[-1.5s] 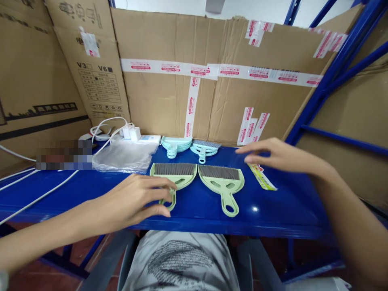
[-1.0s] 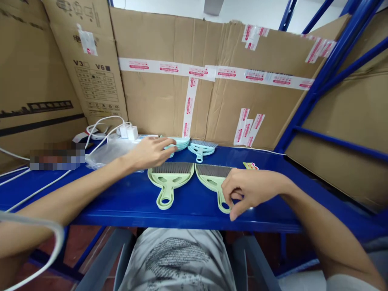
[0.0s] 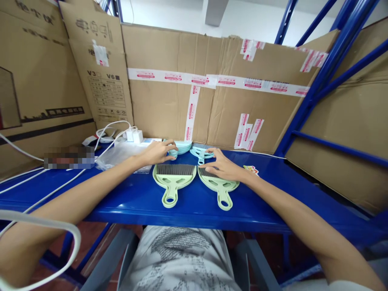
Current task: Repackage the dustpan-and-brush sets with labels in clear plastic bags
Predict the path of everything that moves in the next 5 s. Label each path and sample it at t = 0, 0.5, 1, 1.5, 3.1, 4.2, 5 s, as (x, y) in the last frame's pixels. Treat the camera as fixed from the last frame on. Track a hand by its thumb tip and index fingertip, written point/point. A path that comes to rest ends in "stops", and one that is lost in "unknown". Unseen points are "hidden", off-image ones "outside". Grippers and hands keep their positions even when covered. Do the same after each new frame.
yellow-green paper label: (251, 170) (254, 175) (256, 178) (256, 179) (244, 151) (218, 160) (216, 171)
left hand: (176, 159)/(176, 152) (175, 158)/(178, 153) (173, 151)/(173, 149) stops
right hand: (206, 170)/(199, 168) (210, 160)/(203, 158) (252, 176)/(247, 168) (250, 177)/(247, 170) (250, 144)/(250, 146) (228, 163)/(239, 174) (217, 175)/(210, 162)

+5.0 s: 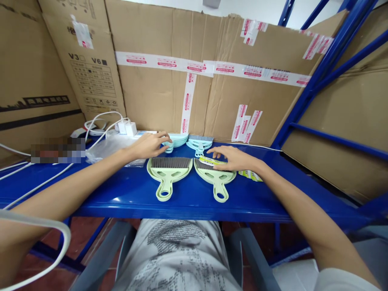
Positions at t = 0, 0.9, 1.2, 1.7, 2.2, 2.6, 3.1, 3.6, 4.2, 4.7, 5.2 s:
yellow-green paper label: (246, 174) (246, 174) (246, 174) (248, 167) (245, 157) (240, 139) (182, 152) (188, 159) (182, 163) (176, 152) (174, 163)
left hand: (169, 146)/(171, 143) (169, 146)/(171, 145) (169, 147)/(171, 144) (169, 147)/(170, 145) (169, 147)/(171, 144) (169, 147)/(171, 144) (188, 163)/(190, 138) (189, 164)/(195, 147) (192, 170)/(199, 154) (179, 156)/(182, 146) (172, 165)/(176, 159)
right hand: (214, 168)/(207, 154) (214, 168)/(204, 155) (232, 155)/(230, 149) (239, 168)/(240, 157) (243, 150)/(238, 145) (245, 131)/(242, 130) (208, 169)/(198, 146) (210, 180)/(192, 160) (206, 194)/(188, 165) (214, 151)/(208, 146) (214, 158)/(209, 155)

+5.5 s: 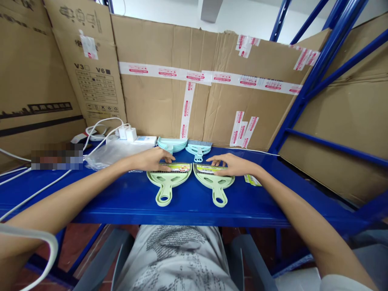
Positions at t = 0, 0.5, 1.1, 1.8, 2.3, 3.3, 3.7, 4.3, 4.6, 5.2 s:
yellow-green paper label: (213, 169) (212, 164) (208, 163) (199, 156) (197, 158) (201, 154) (213, 171) stops
left hand: (172, 169)/(175, 162) (175, 157)/(177, 156) (185, 165)/(191, 153) (186, 154)/(192, 148) (184, 156)/(193, 150) (185, 156)/(188, 157) (182, 153)/(184, 158) (182, 155)/(183, 159) (179, 153)/(180, 157) (175, 166)/(177, 165)
right hand: (215, 174)/(206, 162) (216, 169)/(206, 157) (212, 168)/(202, 155) (207, 160)/(208, 164) (208, 158)/(199, 155) (214, 151)/(205, 156) (231, 178)/(215, 166) (216, 174)/(207, 165) (215, 173)/(207, 164) (221, 171)/(212, 160)

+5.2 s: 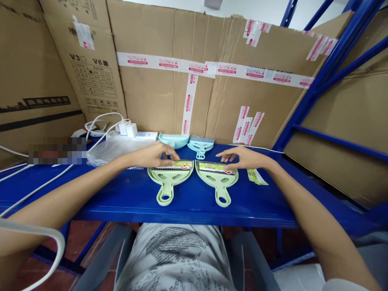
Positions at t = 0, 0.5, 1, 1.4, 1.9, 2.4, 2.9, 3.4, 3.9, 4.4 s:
green dustpan-and-brush set: (218, 179) (218, 179) (218, 179) (218, 179) (218, 178) (215, 176) (217, 166) (203, 151) (206, 157) (213, 150)
yellow-green paper label: (217, 167) (216, 167) (216, 166) (217, 168) (218, 169) (216, 167) (219, 157) (210, 148) (216, 156) (222, 149)
clear plastic bag: (119, 149) (119, 149) (119, 149) (124, 151) (123, 155) (124, 155) (115, 150) (115, 150) (115, 150) (125, 151)
left hand: (177, 164)/(179, 163) (172, 168)/(178, 165) (167, 144)/(168, 144) (152, 134)/(153, 135) (154, 136)/(155, 137) (156, 137)/(157, 139) (175, 142)/(177, 145) (184, 156)/(188, 147) (185, 160)/(193, 155) unknown
right hand: (224, 170)/(215, 158) (222, 173)/(213, 161) (223, 169)/(215, 157) (236, 192)/(214, 152) (236, 195)/(213, 155) (233, 191)/(213, 150) (234, 181)/(217, 143) (216, 151)/(217, 138) (217, 149)/(211, 145) (224, 146)/(218, 140)

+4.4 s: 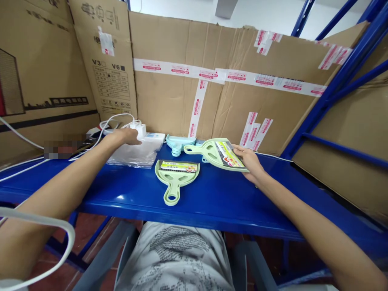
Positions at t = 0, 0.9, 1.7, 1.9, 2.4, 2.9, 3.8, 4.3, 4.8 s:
green dustpan-and-brush set: (219, 154) (229, 146) (228, 151) (224, 156) (224, 158) (212, 174) (222, 168) (217, 169) (219, 169)
yellow-green paper label: (229, 154) (238, 147) (236, 150) (233, 154) (232, 157) (221, 170) (231, 165) (226, 168) (228, 167)
clear plastic bag: (138, 150) (148, 151) (165, 192) (173, 201) (172, 206) (165, 220) (170, 222) (168, 215) (172, 216)
right hand: (231, 151)/(225, 145) (240, 143)/(237, 137) (236, 143)/(232, 139) (232, 146)/(228, 140) (231, 148)/(225, 142) (218, 158)/(211, 151) (229, 154)/(222, 147) (225, 153)/(219, 145) (225, 156)/(219, 150)

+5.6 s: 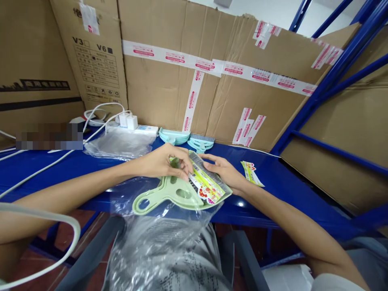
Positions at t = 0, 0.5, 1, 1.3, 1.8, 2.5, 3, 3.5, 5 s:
green dustpan-and-brush set: (188, 188) (186, 186) (189, 180) (188, 176) (201, 152) (205, 144) (202, 142) (205, 140) (197, 132)
yellow-green paper label: (203, 183) (201, 182) (202, 179) (202, 176) (214, 154) (216, 148) (214, 141) (219, 138) (207, 132)
clear plastic bag: (164, 218) (160, 216) (166, 210) (166, 195) (191, 155) (197, 144) (194, 139) (199, 139) (191, 131)
left hand: (191, 181)/(191, 175) (184, 162)/(185, 163) (171, 168)/(183, 156) (180, 156)/(185, 146) (169, 124)/(171, 127) (182, 141)/(186, 133) (179, 135)/(183, 128) (178, 134)/(178, 138) (169, 130)/(171, 130)
right hand: (199, 164)/(194, 156) (199, 166)/(193, 166) (202, 162)/(196, 163) (204, 160)/(198, 159) (217, 143)/(215, 142) (225, 137)/(220, 138) (212, 150)/(213, 132) (215, 148)/(217, 129) (214, 149)/(218, 132)

